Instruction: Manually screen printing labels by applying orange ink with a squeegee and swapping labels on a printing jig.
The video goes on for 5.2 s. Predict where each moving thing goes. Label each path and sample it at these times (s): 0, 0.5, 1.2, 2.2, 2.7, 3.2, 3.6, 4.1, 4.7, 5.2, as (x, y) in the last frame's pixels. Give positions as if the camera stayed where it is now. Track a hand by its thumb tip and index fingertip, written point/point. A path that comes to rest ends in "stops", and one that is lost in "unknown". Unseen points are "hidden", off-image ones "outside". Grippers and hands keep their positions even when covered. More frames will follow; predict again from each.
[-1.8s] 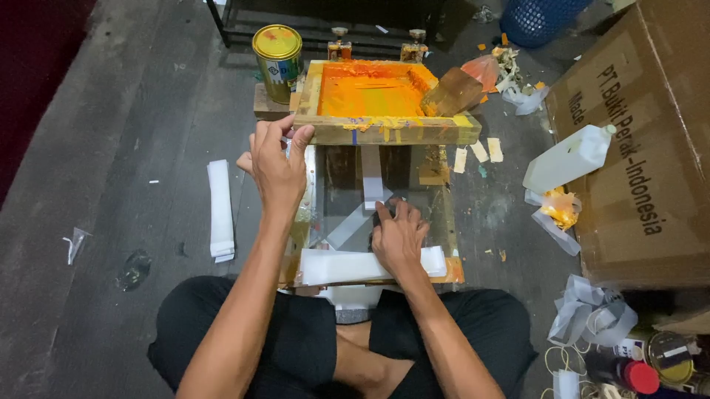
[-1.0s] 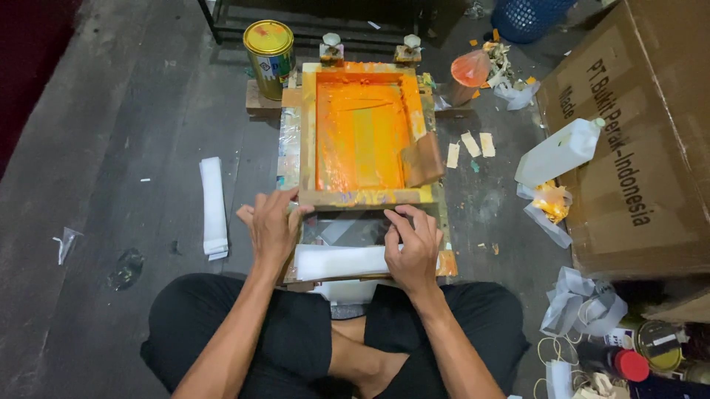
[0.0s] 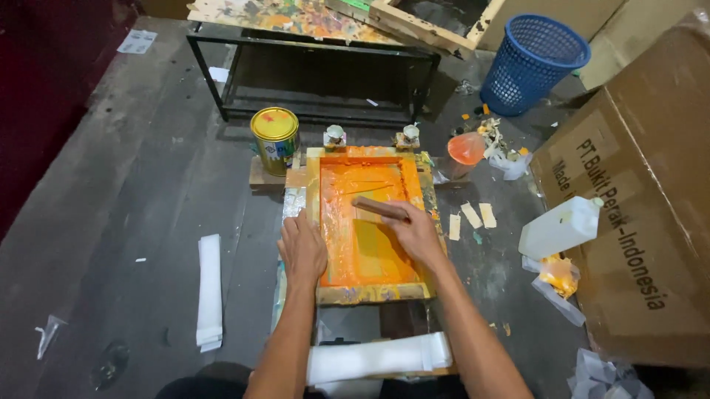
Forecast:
wooden squeegee: (380, 211) (362, 205) (366, 265) (367, 266) (368, 182) (360, 243) (363, 268) (366, 197) (372, 272) (367, 194)
left hand: (312, 220)/(305, 212) (309, 217)/(304, 209) (304, 213)/(296, 205) (304, 210)/(301, 207) (317, 204)/(303, 197) (314, 213)/(298, 205) (312, 211)/(297, 203) (317, 217)/(305, 211) (317, 214)/(302, 205) (320, 216)/(306, 210)
right hand: (382, 224)/(382, 208) (370, 214)/(362, 202) (384, 275)/(368, 261) (392, 281)/(374, 266) (373, 195)/(366, 179) (376, 253)/(362, 240) (385, 280)/(365, 266) (375, 205)/(365, 192) (393, 284)/(374, 270) (377, 204)/(366, 190)

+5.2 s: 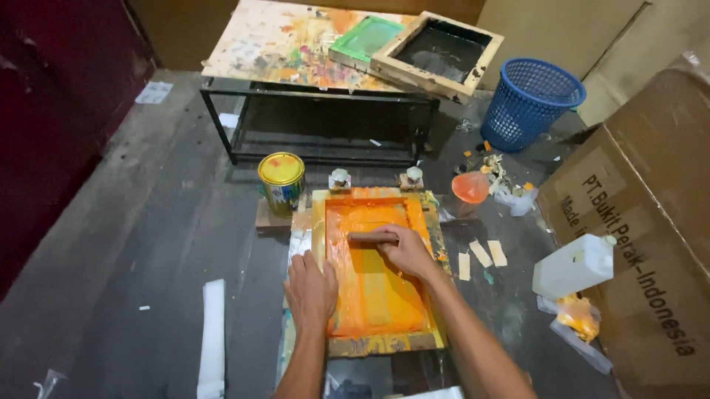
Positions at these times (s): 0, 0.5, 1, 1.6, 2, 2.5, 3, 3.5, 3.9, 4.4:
wooden squeegee: (373, 239) (372, 305) (375, 294) (369, 262) (372, 311) (372, 233) (370, 275) (371, 295) (376, 245) (373, 292)
left hand: (327, 262)/(312, 255) (322, 258)/(305, 251) (323, 258)/(306, 252) (325, 259)/(309, 253) (322, 252)/(305, 244) (326, 259)/(311, 252) (326, 251)/(309, 244) (321, 243)/(305, 237) (327, 269)/(312, 261) (321, 245)/(306, 239)
right hand: (383, 248)/(371, 234) (391, 314)/(376, 303) (392, 298)/(379, 288) (384, 273)/(371, 260) (400, 325)/(380, 309) (382, 248)/(376, 234) (391, 288)/(377, 278) (400, 309)/(381, 293) (389, 254)/(378, 242) (398, 307)/(381, 293)

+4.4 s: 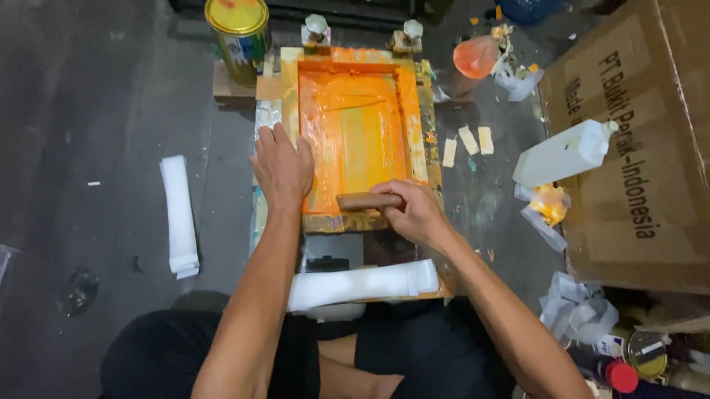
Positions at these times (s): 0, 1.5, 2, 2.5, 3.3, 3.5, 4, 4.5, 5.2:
wooden printing screen with orange ink: (354, 137) (354, 137) (354, 137) (354, 137) (367, 143) (367, 133) (366, 120) (364, 115) (363, 114)
wooden squeegee: (369, 203) (387, 187) (421, 178) (419, 180) (430, 177) stops
white label strip: hidden hidden hidden hidden hidden (369, 243) (369, 243) (363, 229) (371, 310)
left hand: (302, 138)/(284, 130) (303, 143)/(282, 133) (301, 138)/(282, 128) (302, 150)/(276, 135) (314, 239)/(294, 208) (313, 221)/(286, 191) (301, 196)/(273, 170) (297, 182)/(271, 161) (300, 195)/(276, 169)
right hand: (390, 210)/(371, 194) (385, 204)/(395, 194) (415, 189)/(425, 207) (418, 191)/(444, 182) (418, 271)/(414, 262) (384, 265)/(381, 254) (364, 259)/(366, 238) (363, 258)/(365, 229) (392, 285)/(395, 282)

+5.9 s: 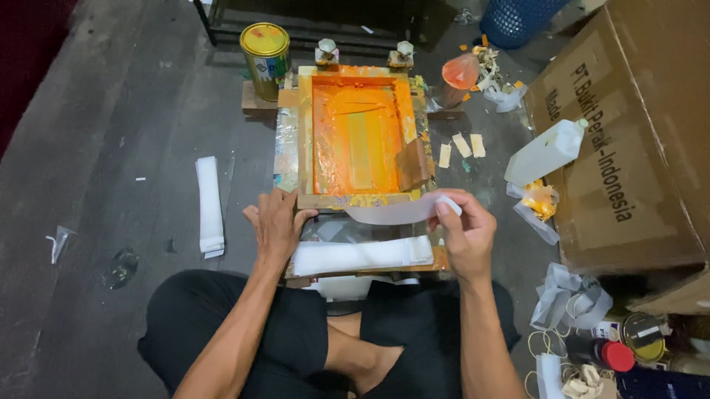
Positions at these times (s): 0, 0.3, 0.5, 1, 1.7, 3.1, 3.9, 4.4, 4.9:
white label strip: (397, 211) (352, 185) (261, 183) (194, 156) (201, 180) (214, 189) (203, 204) stops
white label strip: hidden hidden hidden hidden hidden hidden (359, 246) (356, 246) (371, 234)
left hand: (319, 210)/(301, 196) (298, 194)/(292, 203) (245, 159)/(277, 182) (195, 201)/(203, 199) (213, 212)/(206, 205) (215, 220)/(200, 210) (322, 262)/(322, 235) (323, 259)/(325, 232) (332, 233)/(332, 225)
right hand: (440, 202)/(432, 199) (398, 178)/(393, 172) (269, 190)/(267, 175) (205, 187)/(210, 183) (221, 199)/(225, 195) (230, 204)/(237, 199) (400, 240)/(410, 223) (404, 232)/(415, 219) (422, 228)/(429, 209)

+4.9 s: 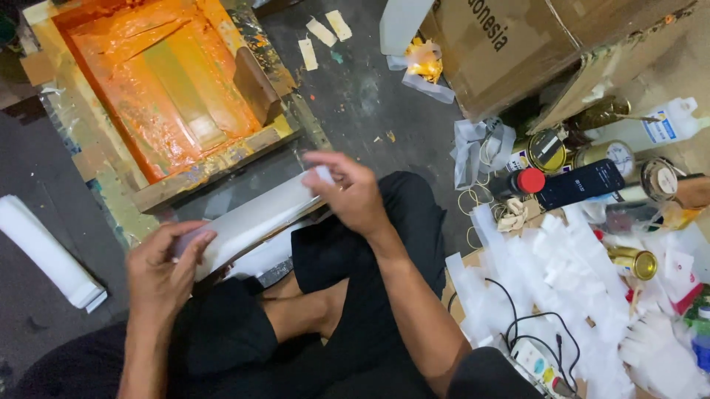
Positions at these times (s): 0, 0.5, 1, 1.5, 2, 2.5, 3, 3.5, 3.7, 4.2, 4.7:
wooden printing screen with orange ink: (161, 84) (161, 84) (161, 84) (161, 84) (161, 84) (161, 84) (152, 90) (130, 57) (136, 58) (140, 63) (126, 45)
white label strip: (255, 216) (300, 191) (317, 185) (317, 184) (300, 198) (316, 185) (295, 200) (287, 172) (259, 147) (247, 146) (224, 130)
left hand: (208, 236)/(203, 227) (254, 211)/(244, 195) (256, 204)/(259, 189) (249, 200)/(257, 181) (220, 184)/(222, 151) (178, 213)/(126, 193) (148, 218)/(129, 213) (52, 162)/(56, 171) (49, 165)/(61, 171) (60, 176)/(45, 151) (17, 162)/outside
right hand: (307, 186)/(307, 158) (376, 143)/(372, 130) (388, 135)/(384, 121) (371, 141)/(377, 123) (357, 171)/(326, 174) (338, 196)/(325, 185) (335, 191)/(322, 193) (308, 173)/(297, 151) (282, 168)/(276, 144) (266, 186)/(256, 157) (246, 189)/(234, 170)

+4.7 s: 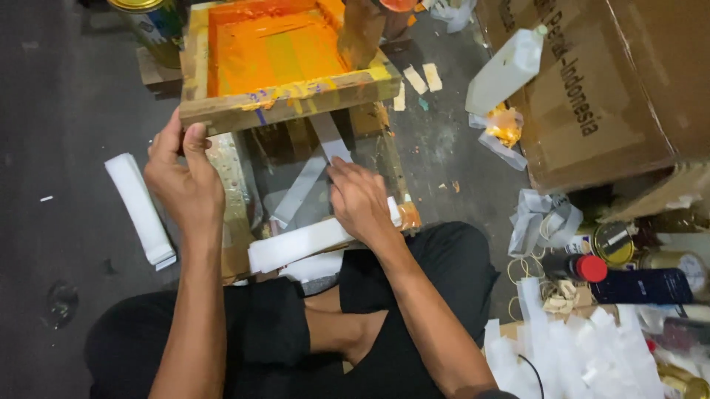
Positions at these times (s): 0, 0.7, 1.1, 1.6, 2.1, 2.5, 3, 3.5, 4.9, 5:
wooden printing screen with orange ink: (283, 55) (277, 47) (277, 48) (277, 48) (279, 50) (280, 49) (281, 48) (281, 49) (300, 98) (300, 98)
white label strip: (328, 135) (309, 134) (307, 135) (305, 136) (306, 138) (307, 137) (306, 138) (305, 137) hidden hidden
left hand: (201, 123)/(186, 104) (182, 106)/(171, 87) (181, 107)/(171, 87) (183, 106)/(173, 87) (186, 107)/(177, 88) (187, 107)/(176, 89) (186, 107)/(176, 89) (188, 108)/(178, 90) (277, 192)/(254, 173) (325, 196)/(308, 172)
right hand: (333, 188)/(326, 170) (327, 189)/(318, 172) (323, 191)/(312, 175) (324, 190)/(315, 173) (325, 194)/(315, 175) (327, 191)/(316, 175) (326, 192)/(315, 175) (326, 192)/(313, 174) (386, 199)/(370, 180) (380, 198)/(370, 177)

